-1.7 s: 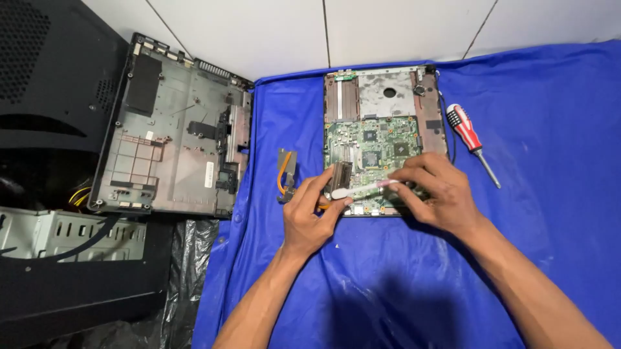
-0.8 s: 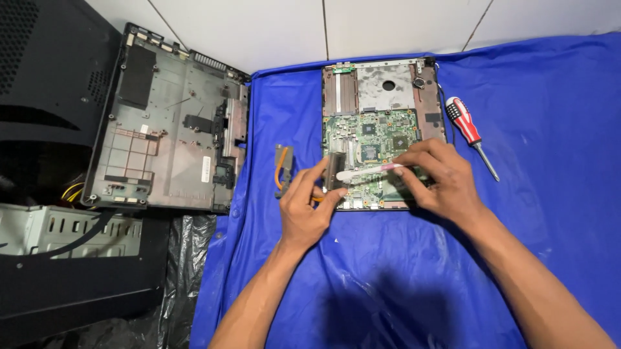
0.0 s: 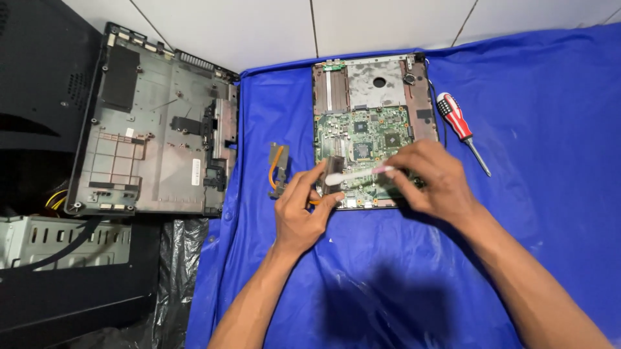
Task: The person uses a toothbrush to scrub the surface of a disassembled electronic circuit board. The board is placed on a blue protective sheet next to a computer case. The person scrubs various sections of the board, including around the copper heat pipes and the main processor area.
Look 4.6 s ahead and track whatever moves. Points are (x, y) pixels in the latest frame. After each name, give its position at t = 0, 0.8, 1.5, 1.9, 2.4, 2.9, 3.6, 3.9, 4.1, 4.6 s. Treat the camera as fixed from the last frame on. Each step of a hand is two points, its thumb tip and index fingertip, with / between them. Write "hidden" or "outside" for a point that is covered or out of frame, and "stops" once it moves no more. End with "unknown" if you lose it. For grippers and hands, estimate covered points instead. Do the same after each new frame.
white and pink toothbrush: (372, 172) (445, 116) (436, 124) (421, 126) (424, 127) (425, 128) (480, 100) (403, 139) (412, 123) (416, 122)
copper heat pipe heatsink: (285, 187) (279, 170) (271, 147) stops
laptop bottom cover: (157, 128) (157, 128) (157, 128) (157, 128) (157, 128) (160, 136) (277, 57) (302, 71) (299, 79) (133, 113)
left hand: (341, 192)/(324, 165) (337, 189)/(334, 165) (289, 187)/(301, 162) (266, 166)/(269, 145) (202, 207)/(192, 198) (179, 194)/(171, 187) (216, 144)/(203, 126) (245, 153)/(229, 130) (245, 169)/(245, 163) (147, 207)/(144, 202)
right hand: (384, 172)/(385, 167) (460, 124)/(460, 118) (451, 130)/(454, 125) (434, 136)/(437, 125) (437, 137)/(437, 126) (436, 139)/(433, 121) (492, 118)/(497, 99) (426, 153)/(415, 150) (445, 141)/(434, 139) (434, 132)/(428, 121)

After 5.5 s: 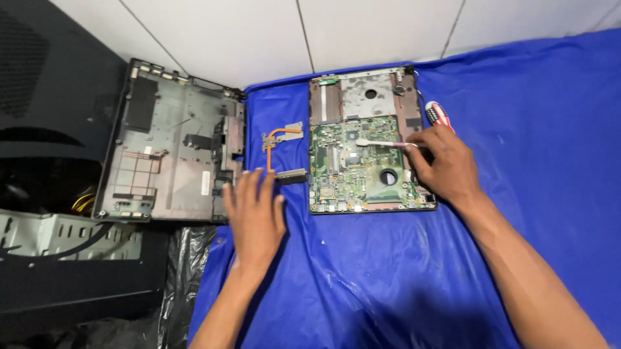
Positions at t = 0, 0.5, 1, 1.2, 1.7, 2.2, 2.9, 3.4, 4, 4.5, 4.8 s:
white and pink toothbrush: (397, 144) (398, 143) (385, 155) (369, 151) (347, 165) (368, 130) (359, 122) (377, 129) (405, 128) (430, 122) (428, 130)
left hand: (281, 197)/(272, 173) (264, 190)/(243, 170) (327, 184)/(324, 156) (336, 194)/(323, 157) (341, 201)/(323, 158) (343, 217)/(319, 162) (346, 216)/(321, 161) stops
right hand: (407, 147)/(409, 142) (411, 146)/(412, 139) (398, 157)/(398, 153) (381, 158)/(384, 157) (352, 197)/(352, 179) (382, 131)/(379, 122) (373, 123)/(367, 119) (394, 133)/(386, 131) (427, 136)/(423, 130) (450, 129)/(452, 128) (441, 127)/(457, 133)

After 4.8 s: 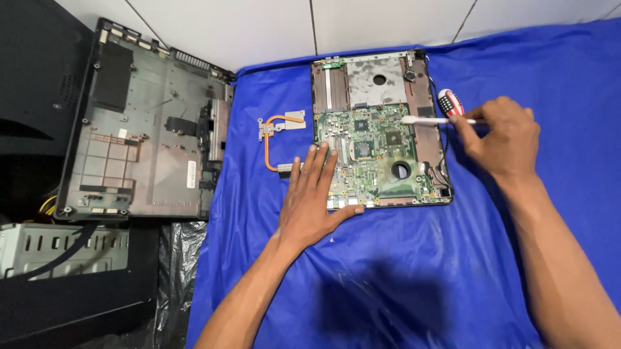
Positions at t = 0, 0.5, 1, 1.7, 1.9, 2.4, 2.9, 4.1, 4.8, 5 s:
white and pink toothbrush: (442, 120) (446, 119) (446, 121) (443, 120) (441, 125) (417, 146) (397, 159) (363, 188) (358, 198) (358, 196)
left hand: (363, 210)/(336, 150) (363, 209)/(336, 150) (362, 205)/(336, 147) (362, 206)/(336, 149) (363, 206)/(336, 149) (363, 206)/(336, 149) (367, 208)/(338, 149) (363, 217)/(327, 140) (345, 210)/(317, 136) (345, 210)/(316, 136)
right hand: (456, 117)/(473, 123) (457, 113)/(473, 120) (459, 116)/(474, 121) (455, 117)/(473, 123) (451, 123)/(465, 126) (433, 133)/(447, 144) (410, 148)/(425, 155) (367, 180)/(388, 185) (363, 196)/(386, 203) (366, 191)/(385, 200)

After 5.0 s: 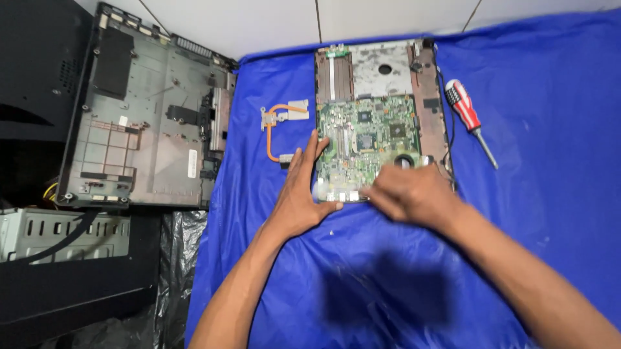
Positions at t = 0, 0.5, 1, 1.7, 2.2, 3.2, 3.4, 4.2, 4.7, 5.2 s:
white and pink toothbrush: (357, 192) (369, 175) (406, 165) (392, 172) (405, 169) (404, 153) (407, 159) (390, 159) (430, 124) (450, 118)
left hand: (344, 207)/(316, 130) (345, 208)/(321, 134) (345, 208)/(322, 136) (344, 208)/(332, 145) stops
right hand: (365, 187)/(385, 197) (380, 176)/(396, 185) (417, 158)/(429, 161) (409, 155)/(420, 160) (414, 148)/(431, 154) (420, 134)/(436, 142) (423, 141)/(439, 146) (404, 145)/(415, 149) (436, 125)/(459, 123) (462, 117)/(483, 119)

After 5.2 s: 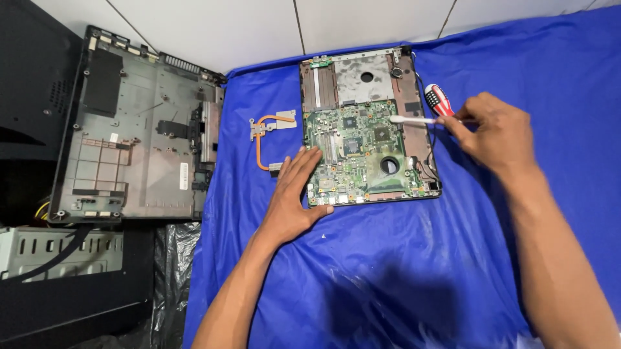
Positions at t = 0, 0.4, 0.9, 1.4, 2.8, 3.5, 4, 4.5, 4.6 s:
white and pink toothbrush: (431, 120) (437, 114) (413, 122) (399, 137) (381, 103) (351, 111) (341, 158) (351, 169) (352, 167)
left hand: (335, 209)/(321, 152) (333, 209)/(321, 152) (335, 210)/(322, 153) (336, 210)/(323, 152) (331, 214)/(314, 157) (328, 216)/(284, 139) (331, 213)/(282, 137) (332, 213)/(286, 141) (332, 213)/(287, 141)
right hand: (441, 119)/(462, 121) (447, 114)/(462, 115) (420, 129)/(432, 134) (399, 162)/(399, 162) (400, 105)/(390, 95) (365, 113)/(361, 108) (355, 159)/(353, 157) (367, 173)/(359, 165) (371, 168)/(363, 162)

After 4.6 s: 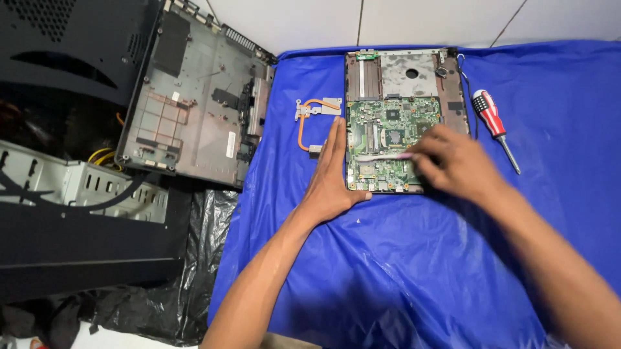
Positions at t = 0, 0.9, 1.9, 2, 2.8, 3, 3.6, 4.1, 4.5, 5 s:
white and pink toothbrush: (397, 156) (432, 168) (434, 160) (442, 145) (475, 131) (476, 126) (460, 130) (439, 143) (442, 130) (454, 127)
left hand: (373, 198)/(341, 121) (372, 197)/(348, 123) (375, 198)/(350, 123) (375, 199)/(351, 123) (374, 198)/(350, 124) (376, 196)/(350, 124) (376, 196)/(352, 124) (375, 199)/(354, 124) (374, 200)/(354, 126) (372, 199)/(346, 126)
right hand: (417, 159)/(408, 153) (444, 155)/(454, 162) (446, 150)/(457, 152) (453, 136)/(463, 141) (491, 124)/(503, 129) (490, 125)/(502, 129) (472, 133)/(478, 133) (439, 173)/(435, 156) (441, 155)/(441, 147) (467, 146)/(461, 130)

